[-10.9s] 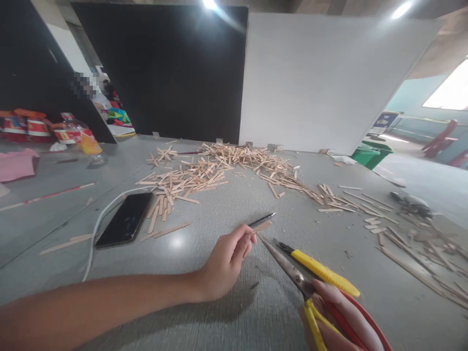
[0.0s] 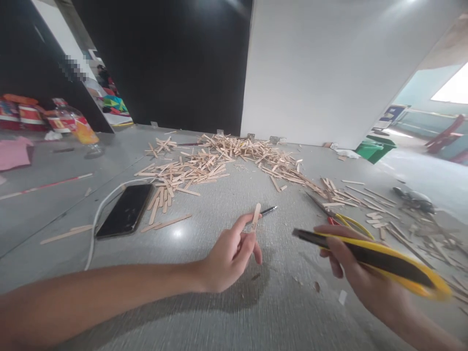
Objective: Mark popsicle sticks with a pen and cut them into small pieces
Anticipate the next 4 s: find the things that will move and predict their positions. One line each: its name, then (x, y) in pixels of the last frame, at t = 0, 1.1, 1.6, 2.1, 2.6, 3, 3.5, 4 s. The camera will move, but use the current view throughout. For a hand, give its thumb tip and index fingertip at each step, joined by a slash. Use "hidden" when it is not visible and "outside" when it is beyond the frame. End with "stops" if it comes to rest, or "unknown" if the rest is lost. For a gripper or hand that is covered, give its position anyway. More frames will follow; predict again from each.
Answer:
yellow and black utility knife: (369, 257) (308, 281) (315, 282) (315, 280) (322, 274) (312, 289) (325, 272) (321, 272)
left hand: (259, 234)/(262, 226) (268, 239)/(263, 236) (268, 245)/(268, 232) (269, 246)/(268, 232) (270, 246)/(268, 232) (270, 247)/(268, 231) (269, 240)/(272, 235) (270, 248)/(270, 241)
right hand: (328, 239)/(318, 236) (274, 254)/(274, 247) (272, 251)/(274, 244) (272, 251)/(272, 246) (274, 243)/(274, 245) (272, 257)/(265, 255) (280, 245)/(273, 236) (273, 239)/(272, 240)

